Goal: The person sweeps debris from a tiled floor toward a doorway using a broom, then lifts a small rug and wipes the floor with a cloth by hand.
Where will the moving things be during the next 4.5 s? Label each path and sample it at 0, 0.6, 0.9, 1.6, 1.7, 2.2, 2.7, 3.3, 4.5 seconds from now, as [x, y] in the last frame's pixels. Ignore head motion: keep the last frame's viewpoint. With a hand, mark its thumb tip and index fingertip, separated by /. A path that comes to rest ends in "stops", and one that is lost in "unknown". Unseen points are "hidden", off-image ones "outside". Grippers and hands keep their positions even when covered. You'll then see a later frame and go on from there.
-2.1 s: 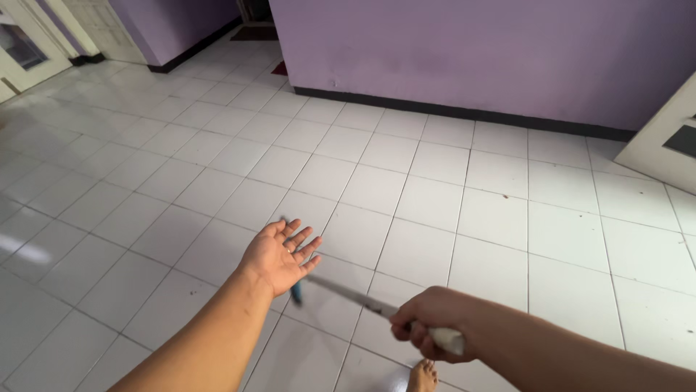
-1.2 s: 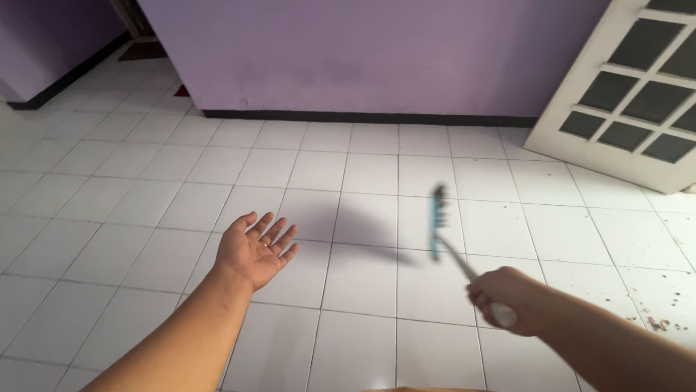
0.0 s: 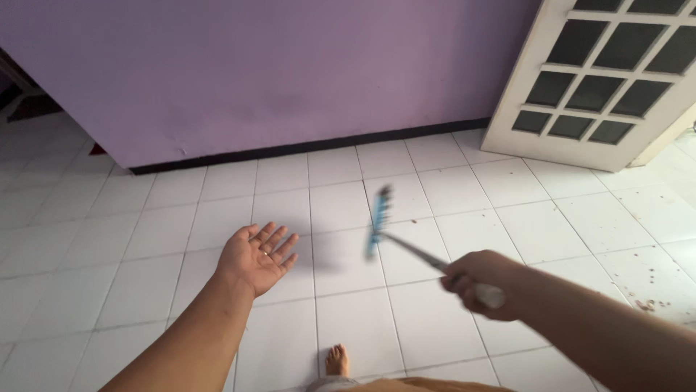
blue broom with white handle: [413, 250] [302, 246] [425, 220] [310, 152] [280, 156] [370, 152] [419, 112] [360, 107] [394, 91]
left hand: [255, 230]/[277, 223] [235, 152]/[267, 161] [246, 136]/[278, 148] [233, 80]/[260, 88] [231, 77]/[258, 84] [254, 74]/[277, 84] [301, 40]/[320, 51] [345, 8]/[360, 23] [363, 13]/[378, 29]
right hand: [448, 271]/[447, 277] [351, 253]/[353, 256] [466, 234]/[466, 244] [345, 156]/[348, 159] [323, 158]/[325, 162] [401, 163]/[401, 171] [421, 108]/[422, 111] [395, 121]/[390, 122] [418, 104]/[415, 105]

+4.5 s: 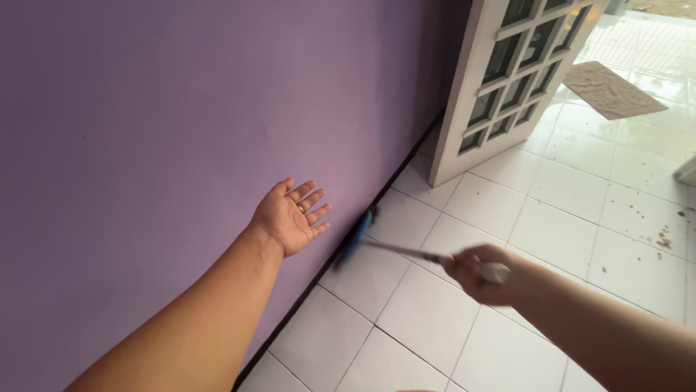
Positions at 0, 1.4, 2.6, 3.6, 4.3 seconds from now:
blue broom with white handle: [398, 249] [431, 266] [418, 249] [543, 291] outside
left hand: [290, 183]/[317, 184] [333, 187]/[354, 189] [304, 197]/[325, 199] [454, 175]/[466, 179] [557, 177]/[564, 183]
right hand: [454, 254]/[454, 258] [473, 298]/[482, 304] [468, 251]/[476, 257] [622, 326]/[641, 339] outside

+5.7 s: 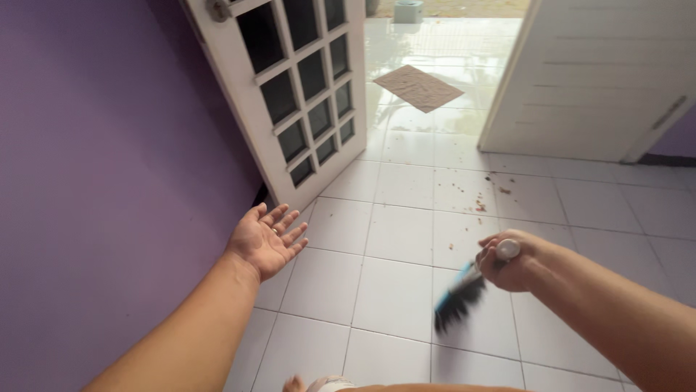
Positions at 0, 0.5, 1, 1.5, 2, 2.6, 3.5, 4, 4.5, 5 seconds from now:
blue broom with white handle: [472, 274] [302, 221] [314, 233] [310, 176] [372, 189] [354, 184] [352, 142] [380, 155] [404, 154] [380, 155]
white door with glass panes: [299, 87] [299, 87] [299, 87] [299, 87] [299, 87] [299, 87] [310, 50] [343, 63] [392, 60] [390, 65]
left hand: [261, 209]/[288, 206] [224, 183]/[249, 186] [194, 144]/[220, 151] [212, 123]/[237, 132] [220, 117]/[243, 124] [218, 87]/[221, 99] [252, 28]/[236, 35] [327, 44]/[296, 39] [398, 59]/[357, 48] [406, 59]/[371, 56]
right hand: [481, 244]/[487, 247] [336, 250]/[343, 250] [378, 226]/[374, 235] [343, 197]/[341, 203] [402, 209]/[404, 218] [365, 204]/[364, 210] [385, 142]/[384, 143] [404, 154]/[403, 156] [435, 152]/[428, 151] [408, 140]/[415, 137]

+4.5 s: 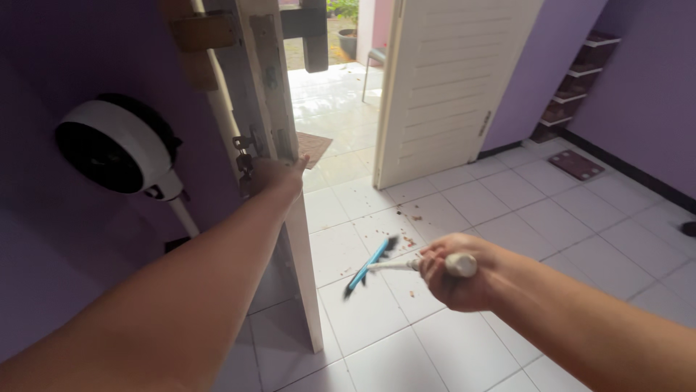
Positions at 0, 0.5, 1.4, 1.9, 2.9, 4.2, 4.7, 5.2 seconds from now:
blue broom with white handle: [391, 266] [404, 297] [293, 331] [247, 340] [252, 307] [273, 239] [293, 246] [277, 252]
white door with glass panes: [277, 152] [282, 160] [302, 161] stops
left hand: [309, 158]/[249, 158] [319, 157]/[270, 163] [164, 266]/[152, 265] [95, 340]/[105, 332] [111, 293]/[127, 292] [174, 247]/[183, 251] [180, 237]/[190, 240] [183, 238]/[193, 239]
right hand: [422, 250]/[421, 254] [421, 263]/[437, 260] [323, 305]/[329, 319] [288, 331]/[291, 337] [283, 291]/[283, 292] [312, 222]/[307, 226] [327, 239]/[330, 237] [313, 248]/[317, 246]

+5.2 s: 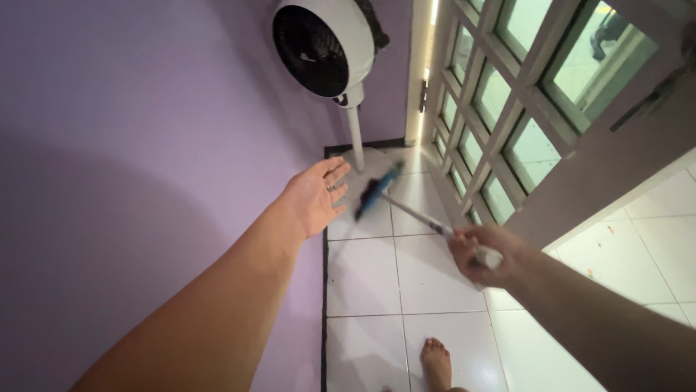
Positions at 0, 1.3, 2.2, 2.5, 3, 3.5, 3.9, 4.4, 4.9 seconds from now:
blue broom with white handle: [413, 213] [372, 235] [394, 258] [445, 317] [482, 298] [564, 357] outside [687, 350] outside
white door with glass panes: [522, 114] [522, 114] [522, 114] [522, 114] [522, 114] [522, 114] [522, 114] [522, 114] outside
left hand: [328, 161]/[338, 160] [294, 153]/[306, 153] [342, 145]/[354, 147] [356, 146]/[364, 148] [430, 154]/[434, 155] [488, 150]/[491, 150] [545, 154]/[539, 155] [659, 154]/[653, 143] [655, 100]/[653, 92]
right hand: [456, 230]/[462, 233] [420, 261]/[424, 269] [449, 300]/[452, 311] [508, 371]/[513, 386] [540, 344]/[541, 355] outside outside outside outside

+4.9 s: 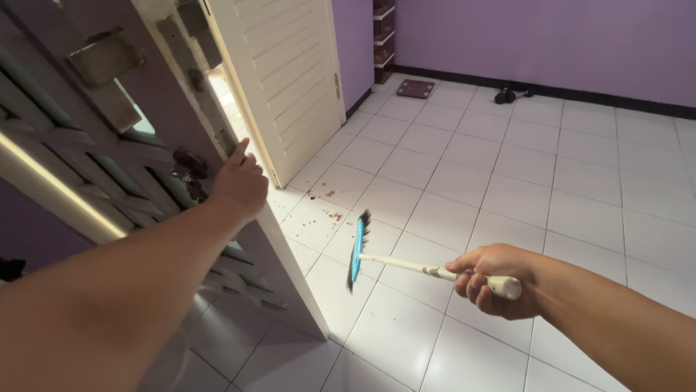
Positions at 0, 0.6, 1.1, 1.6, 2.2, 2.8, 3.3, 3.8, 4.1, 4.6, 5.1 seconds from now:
blue broom with white handle: [402, 264] [352, 274] [281, 288] [243, 329] [204, 340] [204, 349] [300, 302] [462, 326] [405, 357] [383, 278] outside
white door with glass panes: [163, 163] [120, 215] [20, 277] outside outside outside outside stops
left hand: [256, 191]/[252, 185] [220, 221]/[211, 218] [107, 275]/[84, 287] outside outside outside [53, 387]/outside [173, 317]/[187, 315] [168, 332]/[181, 329] [192, 328]/[204, 322] [187, 326]/[199, 319]
right hand: [452, 264]/[457, 279] [388, 265]/[393, 271] [319, 268]/[324, 274] [275, 301]/[284, 305] [237, 311]/[246, 315] [238, 321]/[246, 327] [346, 308]/[345, 315] [451, 327]/[450, 329] [393, 334]/[399, 328] [410, 289]/[411, 292] [330, 371]/[341, 368]

